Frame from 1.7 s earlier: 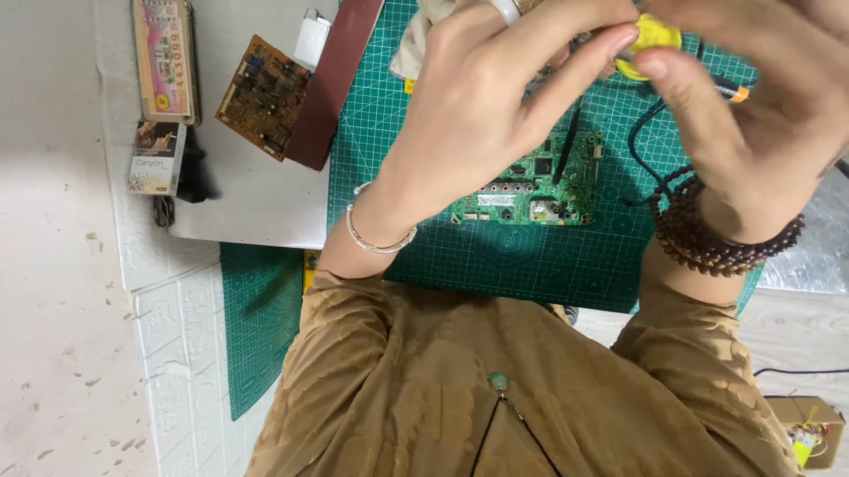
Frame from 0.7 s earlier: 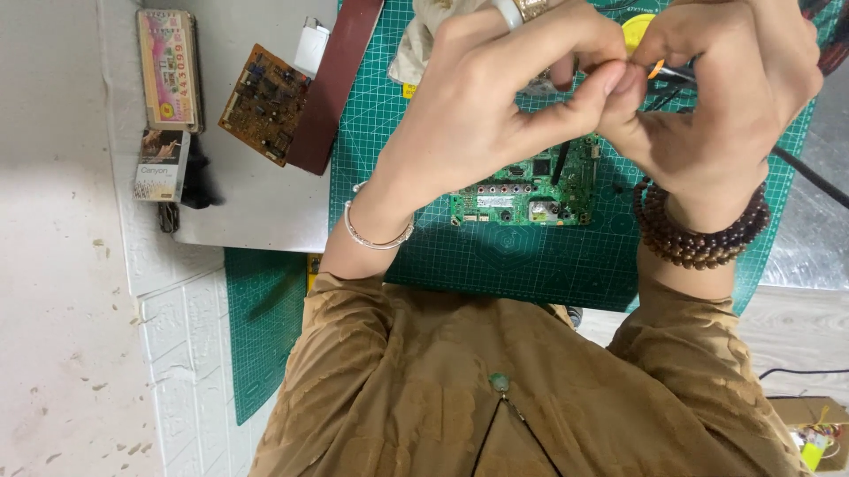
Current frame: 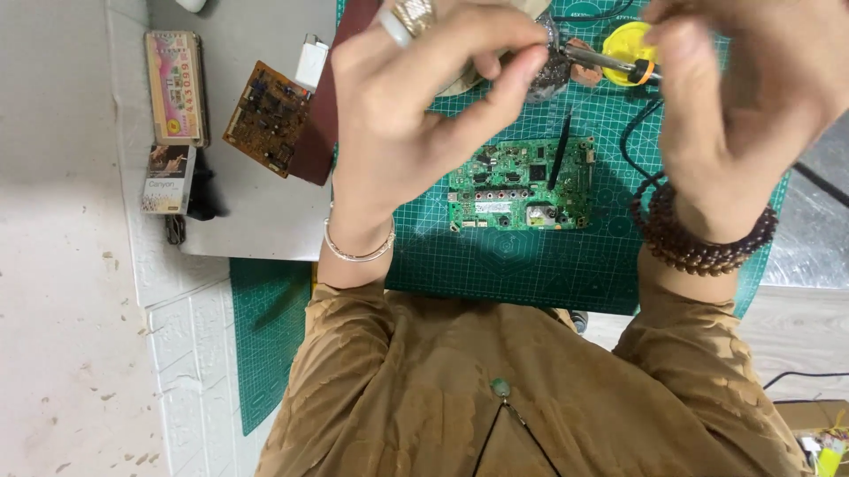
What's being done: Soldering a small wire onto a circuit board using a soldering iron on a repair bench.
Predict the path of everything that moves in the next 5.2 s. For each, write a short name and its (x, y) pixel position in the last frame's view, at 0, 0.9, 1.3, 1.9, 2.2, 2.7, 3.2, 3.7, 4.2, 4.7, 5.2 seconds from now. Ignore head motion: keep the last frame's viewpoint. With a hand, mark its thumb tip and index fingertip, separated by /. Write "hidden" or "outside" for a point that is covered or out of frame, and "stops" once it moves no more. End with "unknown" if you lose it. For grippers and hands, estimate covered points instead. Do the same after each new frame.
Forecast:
thin wire: (548, 44) (601, 78) (604, 78) (599, 76) (602, 85) (603, 86) (590, 65) (606, 86) (569, 58) (564, 51) (587, 74)
left hand: (531, 47)/(533, 44) (599, 108)/(585, 61) (574, 88)/(583, 67) (562, 82)/(566, 58) (581, 100)/(571, 75) (560, 85)/(578, 69) (564, 78)/(578, 51) (592, 92)/(592, 68) (553, 62)/(559, 51) (546, 58)/(553, 41) (560, 80)/(577, 42)
right hand: (712, 9)/outside (607, 81)/(615, 94) (618, 82)/(621, 98) (628, 80)/(625, 96) (627, 85)/(627, 103) (630, 89)/(634, 106) (602, 92)/(636, 63) (596, 86)/(617, 66) (708, 15)/(718, 45) (659, 69)/(648, 29) (607, 79)/(609, 80)

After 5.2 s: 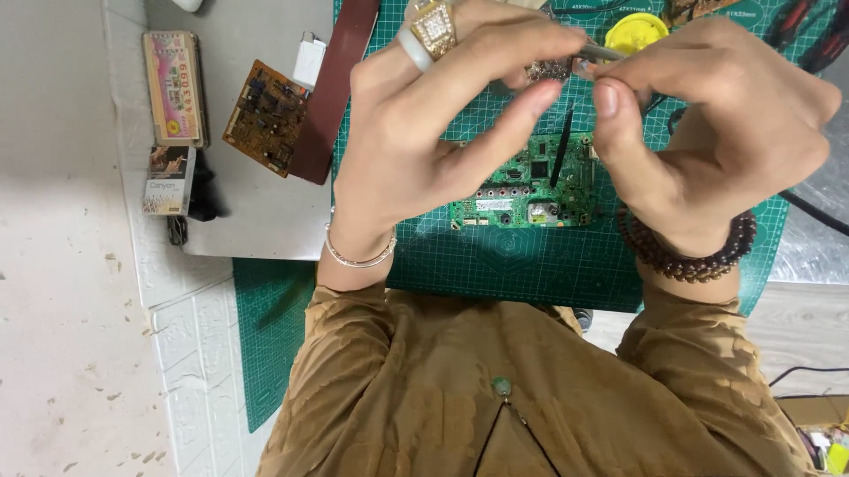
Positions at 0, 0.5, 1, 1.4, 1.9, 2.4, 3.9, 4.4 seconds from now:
thin wire: (584, 74) (585, 98) (588, 113) (586, 122) (583, 124) (582, 123) (592, 103) (616, 103)
left hand: (555, 81)/(572, 43) (577, 96)/(572, 74) (583, 112)/(580, 84) (574, 116)/(565, 100) (553, 118)/(560, 103) (577, 142)/(556, 110) (550, 106)/(571, 87) (579, 133)/(560, 90)
right hand: (604, 78)/(607, 79) (588, 126)/(590, 132) (599, 108)/(601, 120) (601, 115)/(603, 125) (622, 106)/(620, 113) (611, 108)/(616, 117) (649, 90)/(646, 106) (664, 88)/(652, 105)

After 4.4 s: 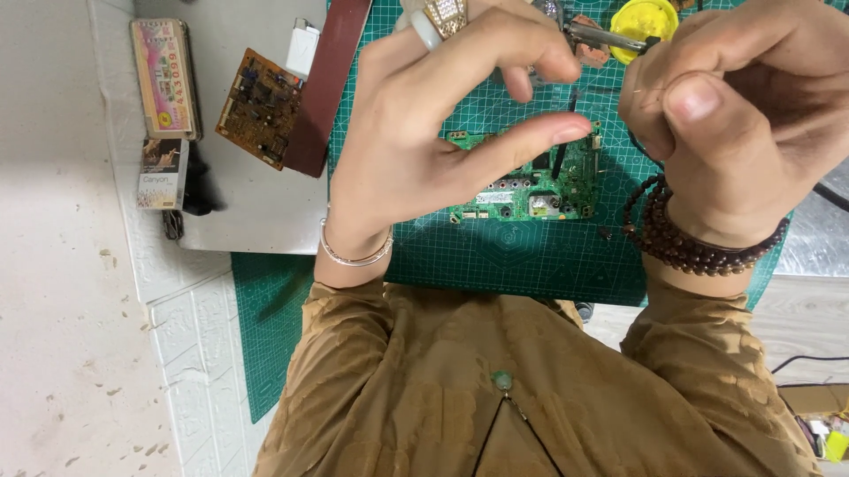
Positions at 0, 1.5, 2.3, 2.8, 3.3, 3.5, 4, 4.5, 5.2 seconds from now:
thin wire: (629, 90) (605, 84) (604, 82) (591, 71) (584, 58) (579, 68) (594, 63) (600, 40) (601, 20)
left hand: (591, 124)/(570, 77) (561, 90)/(583, 73) (588, 89)/(598, 50) (561, 64)/(557, 74) (565, 63)/(571, 41) (562, 64)/(558, 63) (542, 63)/(553, 58) (549, 50)/(540, 19) (552, 40)/(542, 26)
right hand: (683, 74)/(667, 92) (672, 85)/(665, 94) (601, 92)/(624, 73) (602, 84)/(624, 69) (594, 67)/(614, 52) (577, 85)/(599, 60) (618, 59)/(622, 70) (650, 26)/(669, 42) (652, 16)/(673, 18)

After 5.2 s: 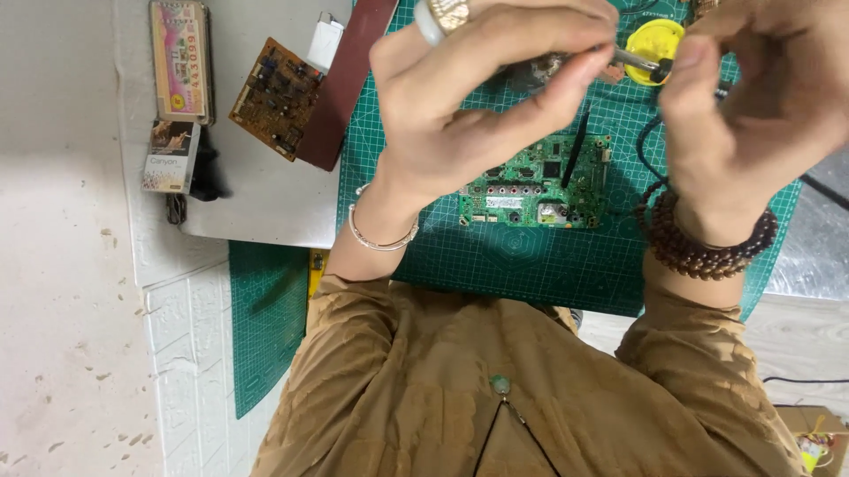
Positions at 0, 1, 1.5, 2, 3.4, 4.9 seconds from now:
thin wire: (645, 40) (626, 77) (625, 112) (628, 98) (632, 93) (628, 85)
left hand: (605, 54)/(601, 40) (605, 82)/(625, 61) (616, 122)/(631, 101) (621, 102)/(635, 83) (624, 111)/(639, 83) (618, 95)/(641, 88)
right hand: (686, 41)/(703, 44) (634, 119)/(661, 131) (624, 113)/(645, 128) (619, 106)/(641, 121) (631, 80)/(642, 110) (625, 89)/(636, 75)

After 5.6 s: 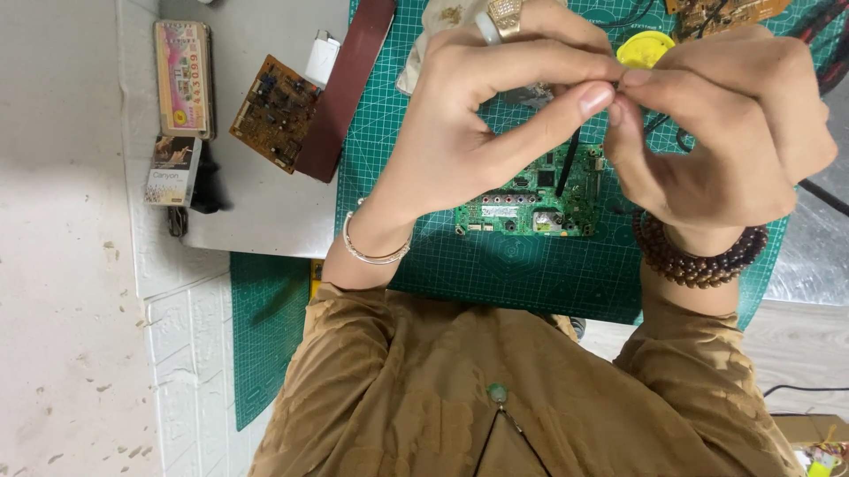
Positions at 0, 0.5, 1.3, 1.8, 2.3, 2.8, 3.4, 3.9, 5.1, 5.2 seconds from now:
thin wire: (617, 86) (618, 80) (618, 102) (615, 104) (611, 87) (615, 90) (615, 90) (613, 101) (610, 83) (610, 87)
left hand: (601, 88)/(626, 80) (592, 82)/(621, 74) (600, 106)/(625, 87) (595, 105)/(605, 106) (596, 95)/(599, 97) (595, 88)/(598, 88) (597, 94)/(602, 91) (601, 102)/(603, 97) (590, 86)/(597, 89) (596, 90)/(601, 95)
right hand: (615, 92)/(635, 72) (618, 72)/(638, 68) (608, 112)/(636, 94) (614, 117)/(636, 103) (607, 108)/(630, 73) (615, 108)/(633, 88) (605, 112)/(634, 82) (604, 111)/(627, 102) (609, 102)/(621, 80) (612, 104)/(623, 83)

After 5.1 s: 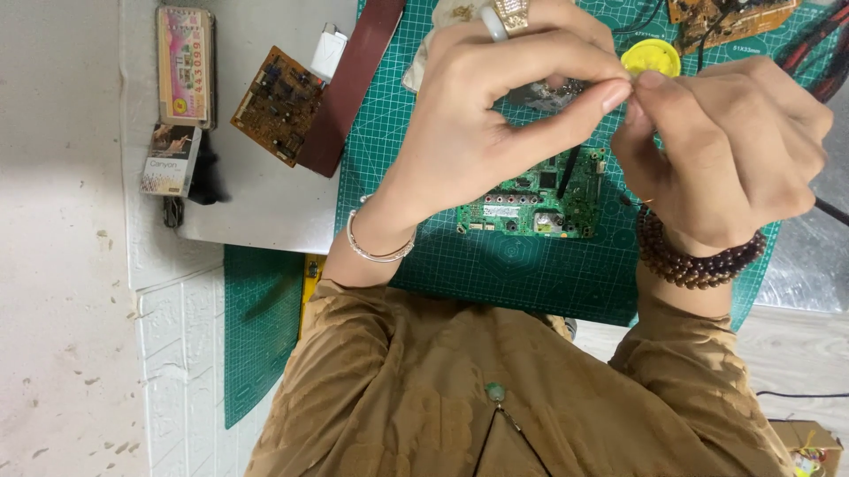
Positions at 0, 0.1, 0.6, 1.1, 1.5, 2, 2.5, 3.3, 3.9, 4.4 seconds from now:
thin wire: (633, 83) (632, 87) (636, 101) (631, 107) (635, 115) (642, 128) (641, 118) (636, 115) (645, 121) (642, 125)
left hand: (618, 84)/(622, 88) (624, 88)/(626, 94) (625, 99)/(618, 104) (624, 105)/(624, 109) (626, 114)/(623, 115) (631, 132)/(633, 120) (632, 124)/(627, 116) (622, 118)/(613, 105) (615, 115)/(621, 95) (635, 131)/(638, 104)
right hand: (628, 103)/(640, 81) (631, 105)/(642, 84) (621, 121)/(645, 90) (626, 126)/(635, 109) (602, 142)/(637, 118) (625, 140)/(649, 129) (619, 138)/(644, 117) (622, 125)/(650, 112) (634, 123)/(652, 115) (640, 111)/(657, 112)

